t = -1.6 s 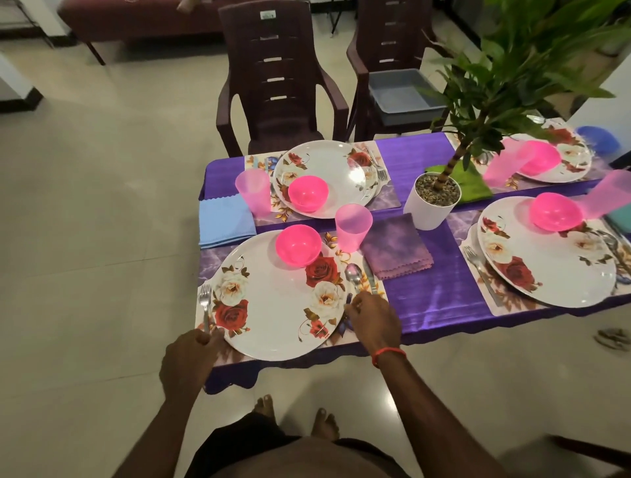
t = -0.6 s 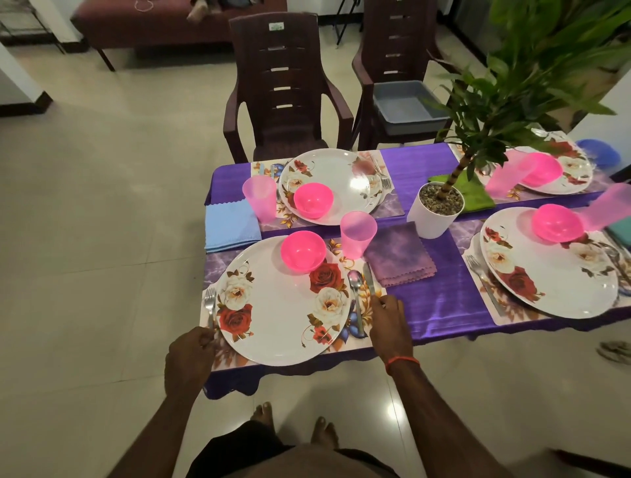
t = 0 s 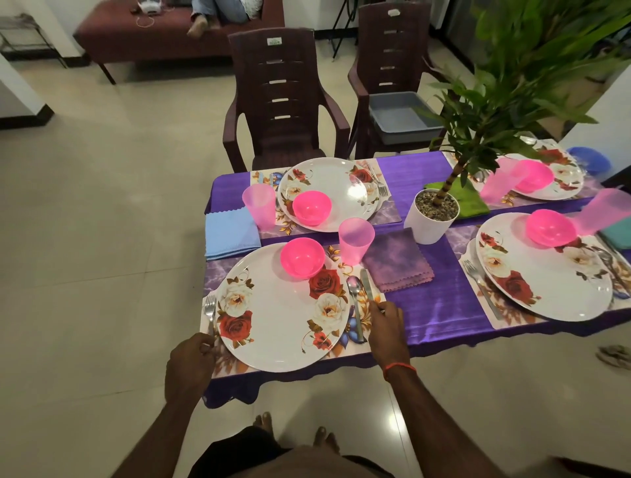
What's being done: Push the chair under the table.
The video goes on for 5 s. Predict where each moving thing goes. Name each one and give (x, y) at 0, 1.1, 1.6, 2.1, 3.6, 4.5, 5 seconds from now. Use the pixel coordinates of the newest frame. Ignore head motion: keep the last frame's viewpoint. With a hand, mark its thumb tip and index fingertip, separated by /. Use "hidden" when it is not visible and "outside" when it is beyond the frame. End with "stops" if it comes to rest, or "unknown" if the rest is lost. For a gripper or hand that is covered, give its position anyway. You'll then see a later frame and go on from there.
left hand: (209, 350)/(209, 343) (218, 347)/(210, 342) (216, 324)/(203, 309) (233, 304)/(233, 274) outside unknown
right hand: (370, 322)/(371, 301) (350, 337)/(353, 310) (350, 320)/(357, 294) (297, 328)/(308, 305) outside unknown

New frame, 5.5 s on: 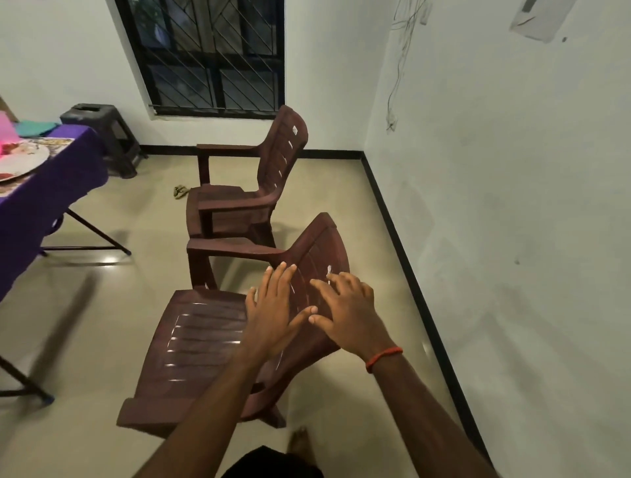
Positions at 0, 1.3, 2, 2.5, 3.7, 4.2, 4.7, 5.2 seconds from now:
maroon plastic armchair: (246, 340) (246, 340) (236, 332) (186, 331) (162, 333) (165, 329) (176, 278) (176, 278)
left hand: (315, 304)/(292, 266) (341, 256)/(296, 265) (331, 275)/(277, 293) (264, 271)/(224, 299) (223, 291)/(204, 308) (235, 278)/(209, 306) (230, 224)/(191, 219) (287, 149)/(257, 143)
right hand: (310, 310)/(314, 278) (351, 261)/(320, 250) (314, 258)/(307, 265) (254, 255)/(249, 259) (221, 246)/(214, 254) (236, 256)/(215, 254) (236, 198)/(221, 191) (295, 140)/(283, 139)

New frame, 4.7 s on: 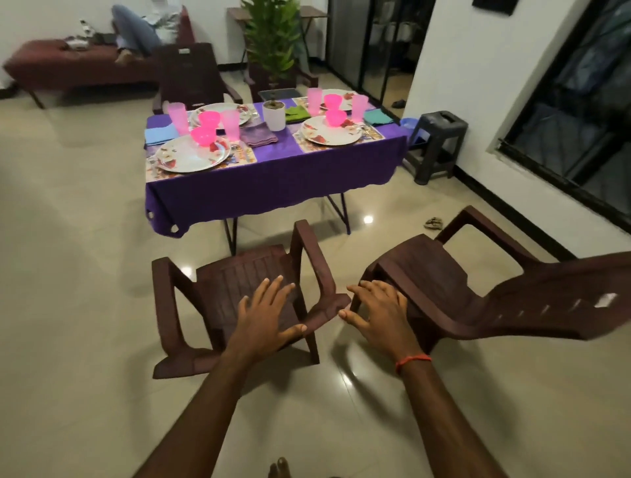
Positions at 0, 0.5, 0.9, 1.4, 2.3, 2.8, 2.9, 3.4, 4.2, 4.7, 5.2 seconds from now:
left hand: (307, 324)/(292, 281) (488, 330)/(462, 279) (623, 352)/(582, 298) outside outside outside outside (610, 155)/(583, 143) (529, 122)/(507, 115) (475, 111)/(454, 106) (434, 111)/(415, 107)
right hand: (342, 310)/(349, 285) (520, 335)/(516, 308) outside outside outside outside outside (619, 150)/(608, 138) (534, 120)/(518, 111) (483, 110)/(467, 102) (440, 110)/(424, 103)

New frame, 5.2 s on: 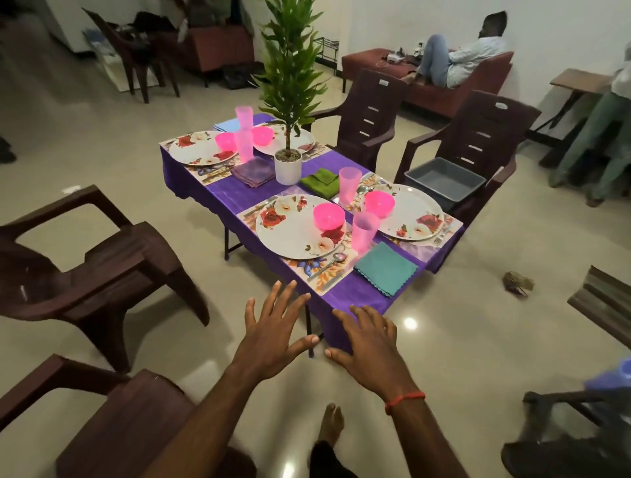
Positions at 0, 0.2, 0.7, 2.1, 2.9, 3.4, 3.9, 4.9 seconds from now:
steel table knife: (337, 275) (337, 275) (337, 275) (337, 275) (354, 258) (354, 259) (350, 265) (339, 269)
left hand: (317, 334)/(305, 292) (317, 290)/(301, 257) (316, 251)/(304, 230) (268, 218)/(257, 213) (262, 207)/(257, 207) (261, 208)/(257, 208) (260, 209)/(256, 208) (280, 197)/(282, 192)
right hand: (324, 347)/(336, 307) (318, 297)/(328, 265) (313, 256)/(315, 245) (299, 255)/(301, 253) (333, 256)/(334, 256) (335, 259)/(341, 259) (331, 269)/(344, 264) (315, 264)/(322, 259)

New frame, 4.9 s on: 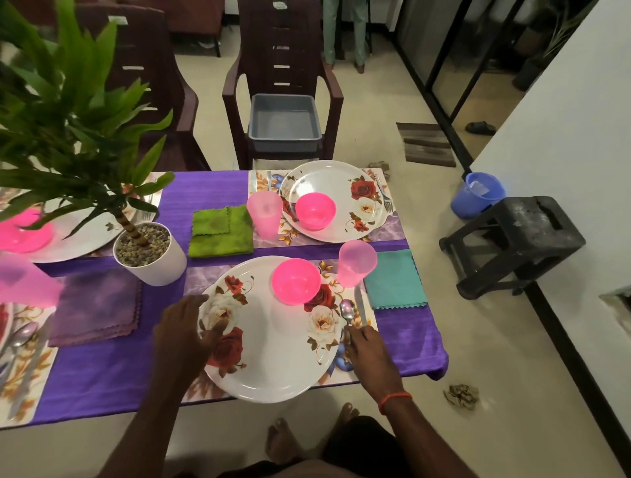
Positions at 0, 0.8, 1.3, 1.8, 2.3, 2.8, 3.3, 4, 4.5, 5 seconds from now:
steel spoon: (348, 317) hidden hidden hidden (362, 335) (362, 335) (362, 335) hidden hidden hidden
left hand: (222, 323)/(205, 306) (304, 323)/(273, 304) (338, 353)/(283, 341) (455, 426)/(386, 413) outside outside outside unknown
right hand: (346, 350)/(342, 334) (336, 335)/(325, 323) (347, 350)/(322, 323) (454, 411)/(418, 373) outside/(530, 457) outside outside unknown

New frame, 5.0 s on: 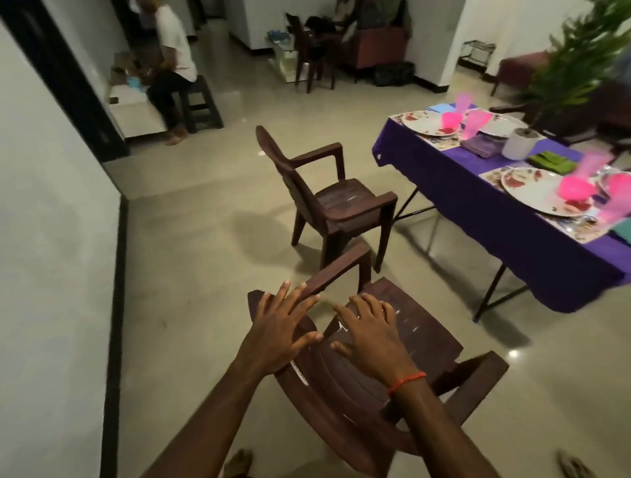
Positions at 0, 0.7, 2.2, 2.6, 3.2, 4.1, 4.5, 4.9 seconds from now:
maroon plastic armchair: (370, 370) (370, 370) (397, 312) (415, 297) (417, 293) (409, 285) stops
left hand: (322, 330)/(316, 292) (279, 361)/(308, 323) (319, 290)/(338, 289) (364, 265)/(380, 266) (366, 266)/(376, 267) (362, 273)/(374, 265) (382, 256)/(410, 252) (441, 305)/(472, 293)
right hand: (329, 339)/(334, 300) (303, 382)/(340, 368) (380, 344)/(381, 341) (406, 324)/(407, 319) (408, 313)/(407, 313) (381, 298)/(402, 293) (408, 286)/(443, 291) (459, 335)/(497, 344)

